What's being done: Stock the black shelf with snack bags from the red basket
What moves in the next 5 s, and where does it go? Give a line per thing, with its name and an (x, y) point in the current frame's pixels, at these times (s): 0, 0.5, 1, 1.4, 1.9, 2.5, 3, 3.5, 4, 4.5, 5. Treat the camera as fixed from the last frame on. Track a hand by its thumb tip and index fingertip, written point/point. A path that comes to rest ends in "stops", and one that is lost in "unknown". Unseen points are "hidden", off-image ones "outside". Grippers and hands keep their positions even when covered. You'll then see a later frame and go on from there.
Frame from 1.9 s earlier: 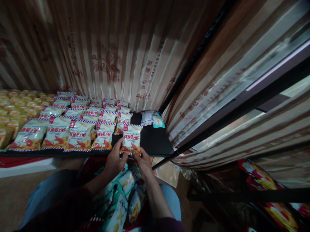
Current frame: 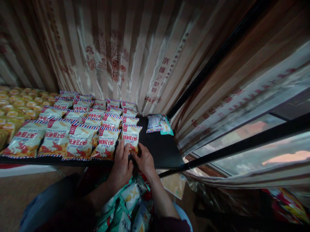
white shrimp snack bag with striped edges: (107, 143) (107, 143) (107, 143) (107, 143) (107, 143) (107, 143) (107, 143) (108, 140) (109, 139) (107, 135) (107, 136)
left hand: (127, 160)/(129, 143) (132, 161)/(137, 147) (131, 160)/(136, 147) (131, 160)/(136, 147) (131, 159)/(136, 146) (130, 159)/(135, 146) (126, 163)/(132, 150) (106, 167)/(110, 154) (110, 165)/(111, 151) (112, 158)/(112, 146) (113, 158)/(114, 147)
right hand: (134, 153)/(137, 143) (143, 131)/(145, 125) (138, 122)/(136, 119) (142, 118)/(139, 115) (142, 112)/(137, 113) (139, 114)/(134, 115) (142, 131)/(138, 124) (113, 153)/(109, 149) (110, 151)/(107, 149) (109, 149)/(108, 143) (119, 156)/(117, 145)

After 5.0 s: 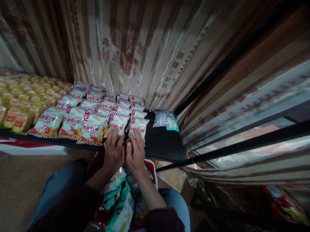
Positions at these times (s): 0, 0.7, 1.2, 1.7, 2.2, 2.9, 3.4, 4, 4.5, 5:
white shrimp snack bag with striped edges: hidden hidden hidden (142, 204) (142, 204) (139, 209) (144, 190) (151, 187) (131, 189) (137, 181)
left hand: (124, 145)/(125, 136) (132, 147)/(135, 136) (132, 146)/(134, 136) (132, 151)/(136, 142) (106, 172)/(111, 168) (118, 229)/(122, 203) (113, 213)/(118, 198) (125, 210)/(125, 184) (127, 189)/(128, 182) (130, 180)/(129, 179)
right hand: (130, 144)/(128, 133) (142, 136)/(146, 129) (144, 130)/(146, 125) (146, 139)/(147, 133) (146, 171)/(144, 164) (141, 194)/(146, 183) (154, 192)/(153, 181) (158, 192)/(156, 185) (145, 197)/(138, 188) (148, 193)/(150, 183)

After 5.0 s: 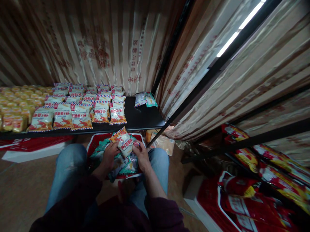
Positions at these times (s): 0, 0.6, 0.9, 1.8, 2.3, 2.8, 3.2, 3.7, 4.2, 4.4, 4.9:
white shrimp snack bag with striped edges: (124, 142) (125, 144) (125, 145) (118, 143) (126, 148) (118, 148) (118, 144) (111, 130) (103, 119) (103, 118) (98, 118)
left hand: (118, 142)/(119, 143) (115, 137)/(116, 138) (117, 141)/(115, 141) unknown
right hand: (133, 147)/(135, 142) (135, 147)/(137, 145) (136, 147)/(138, 145) (132, 149)/(131, 145) (132, 148)/(133, 142) (124, 154)/(127, 142) (122, 150)/(126, 140) (115, 136)/(118, 127) (106, 126)/(111, 117) (106, 126)/(111, 118) (102, 126)/(107, 117)

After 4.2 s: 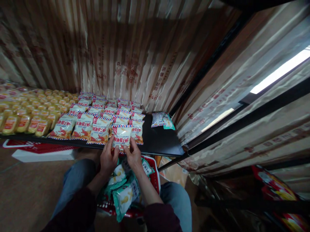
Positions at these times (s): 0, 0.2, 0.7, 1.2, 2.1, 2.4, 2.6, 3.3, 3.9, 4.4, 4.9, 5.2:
white shrimp snack bag with striped edges: (122, 139) (122, 137) (117, 137) (117, 140) (137, 135) (137, 135) (137, 135) (139, 133) (137, 131) stops
left hand: (117, 146)/(114, 135) (118, 147)/(113, 136) (114, 145)/(109, 136) (114, 147)/(109, 136) (134, 146)/(136, 136) (134, 146)/(136, 135) (135, 146)/(136, 135) (135, 144)/(138, 132) (134, 142)/(137, 131) (135, 142)/(137, 131) (136, 141)/(137, 130) (133, 140)/(133, 129)
right hand: (124, 146)/(129, 137) (124, 146)/(128, 137) (119, 146)/(125, 136) (120, 149)/(125, 139) (139, 144)/(142, 137) (140, 143)/(143, 136) (139, 141)/(144, 134) (140, 136)/(144, 131) (138, 136)/(142, 130) (143, 134)/(143, 129) stops

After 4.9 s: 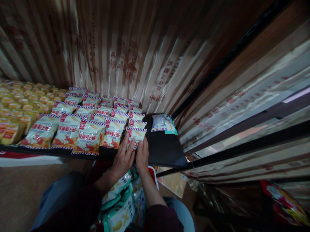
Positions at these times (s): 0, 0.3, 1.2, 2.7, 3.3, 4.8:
white shrimp snack bag with striped edges: (136, 138) (133, 140) (136, 137) (135, 137) (136, 138) (131, 152)
white shrimp snack bag with striped edges: (159, 123) (159, 123) (159, 123) (159, 123) (160, 123) (145, 180)
left hand: (133, 152)/(135, 139) (129, 152)/(130, 141) (134, 150)/(138, 139) (139, 148)/(141, 138) (137, 150)/(143, 140) (143, 194)/(137, 175)
right hand: (143, 142)/(142, 135) (145, 143)/(141, 136) (143, 140)/(144, 133) (148, 116)/(143, 114) (160, 127)/(161, 124) (151, 196)/(149, 189)

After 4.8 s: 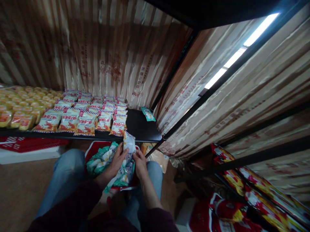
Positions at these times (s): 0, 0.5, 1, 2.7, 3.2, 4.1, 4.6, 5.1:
white shrimp snack bag with striped edges: (129, 145) (123, 154) (126, 155) (115, 162) (115, 160) (109, 152) (110, 147) (110, 142)
left hand: (127, 149)/(124, 143) (120, 165)/(119, 153) (124, 180)/(128, 165) unknown
right hand: (133, 154)/(132, 151) (128, 159)/(126, 155) (130, 155)/(123, 155) (124, 160)/(125, 161) (125, 162)/(126, 166) (124, 157)/(123, 156) (115, 147)/(113, 146) (113, 142)/(112, 142)

